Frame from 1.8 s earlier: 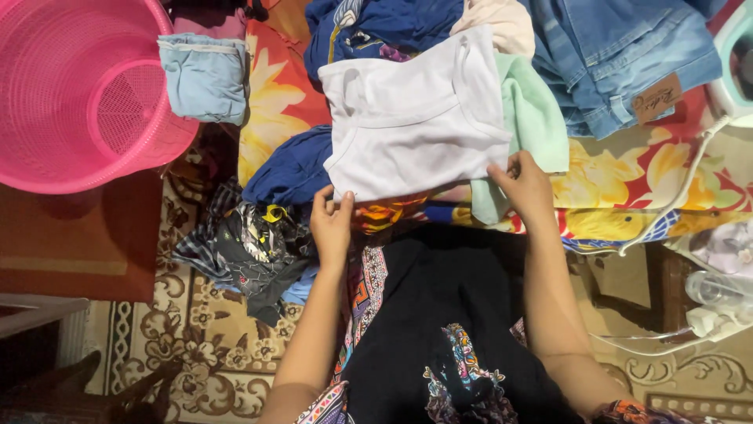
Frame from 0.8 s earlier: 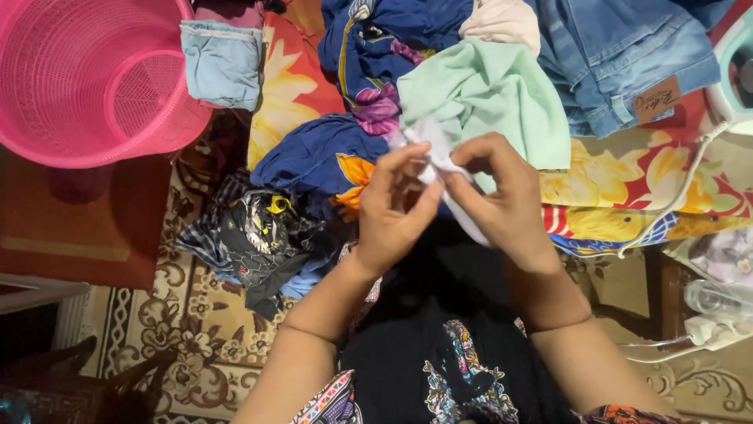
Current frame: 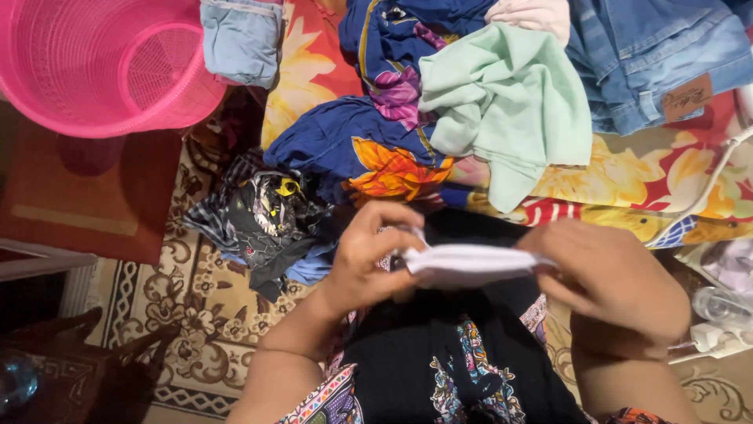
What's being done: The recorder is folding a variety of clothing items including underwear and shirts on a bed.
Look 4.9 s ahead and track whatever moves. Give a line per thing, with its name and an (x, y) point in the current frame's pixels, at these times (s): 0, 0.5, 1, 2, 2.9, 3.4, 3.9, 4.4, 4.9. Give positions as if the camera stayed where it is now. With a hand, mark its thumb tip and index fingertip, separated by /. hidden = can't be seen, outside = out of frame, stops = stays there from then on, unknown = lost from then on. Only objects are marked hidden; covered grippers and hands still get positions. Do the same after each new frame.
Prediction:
white tank top: (471, 263) (391, 78) (383, 149) (375, 110) (380, 118) stops
mint green cloth: (506, 104) (506, 104) (506, 104) (506, 104) (509, 155) (356, 141) (236, 83) (154, 44) (154, 44)
pale pink underwear: (529, 15) (529, 15) (529, 15) (529, 15) (529, 15) (529, 15) (529, 15) (518, 31) (507, 174)
left hand: (422, 268)/(419, 247) (359, 148)/(340, 139) (381, 221)/(378, 212) (378, 133)/(354, 101) (481, 193)/(447, 122) (298, 159)/(296, 132) unknown
right hand: (537, 279)/(522, 251) (497, 83)/(480, 77) (446, 186)/(422, 172) (433, 94)/(477, 44) (474, 175)/(473, 154) (419, 204)/(409, 192) (450, 195)/(439, 189) (531, 50)/(555, 29) (525, 152)/(513, 151)

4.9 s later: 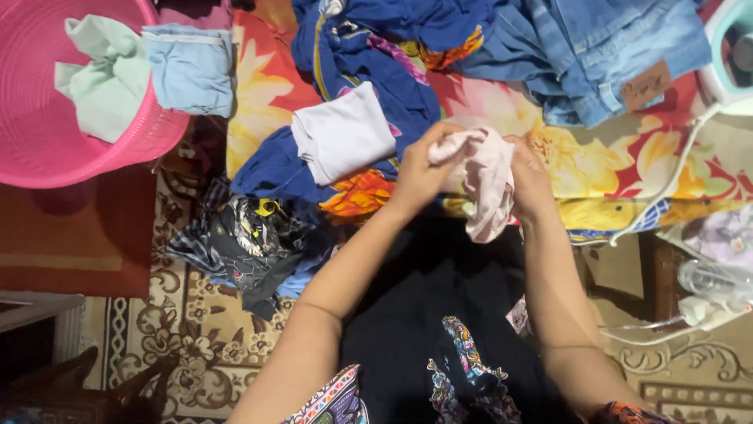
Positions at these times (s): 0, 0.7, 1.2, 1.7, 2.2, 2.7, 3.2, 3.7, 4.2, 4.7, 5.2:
pale pink underwear: (482, 177) (470, 169) (533, 193) (543, 179) (534, 178) (543, 206) (503, 154) (511, 152) (504, 149) (513, 157) (511, 154)
left hand: (461, 152)/(454, 129) (410, 129)/(414, 138) (443, 199)/(446, 186) (458, 255)/(454, 248) (422, 202)/(412, 193) (408, 141)/(421, 127) (455, 172)/(463, 158) (447, 206)/(454, 199) (457, 210)/(468, 199) (492, 197)/(488, 185) (489, 210)/(482, 191)
right hand: (502, 148)/(491, 148) (522, 167)/(520, 141) (608, 142)/(599, 140) (590, 118)/(574, 106) (599, 133)/(620, 126) (644, 167)/(663, 153) (549, 160)/(552, 144) (521, 221)/(529, 208) (500, 218)/(502, 211) (515, 204)/(520, 172) (553, 156)/(563, 149)

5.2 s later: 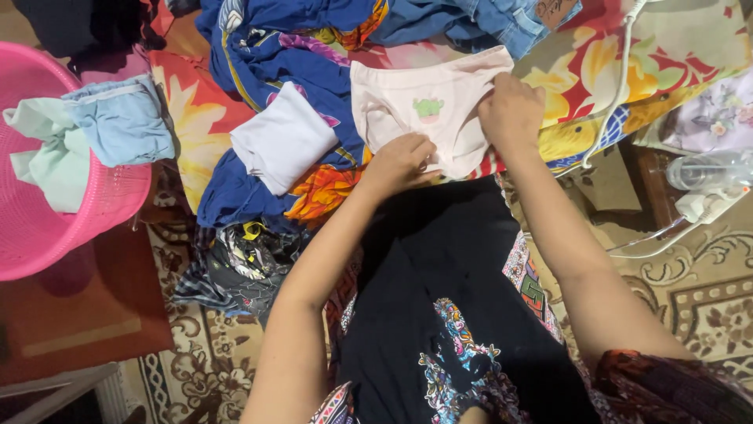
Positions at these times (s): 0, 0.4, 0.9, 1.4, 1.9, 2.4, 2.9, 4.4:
pale pink underwear: (431, 112) (431, 110) (432, 96) (423, 94) (430, 90) (430, 88) (439, 88) (421, 96)
left hand: (439, 172)/(426, 156) (427, 169)/(430, 156) (410, 101)/(400, 94) (360, 105)/(361, 90) (352, 107)/(351, 99) (356, 95)/(340, 83) (387, 78)/(378, 75) (405, 104)/(393, 79)
right hand: (492, 99)/(500, 89) (488, 134)/(498, 102) (441, 94)/(449, 82) (436, 80)/(442, 64) (391, 123)/(383, 88) (389, 135)/(382, 86) (422, 105)/(432, 68) (412, 84)/(425, 86)

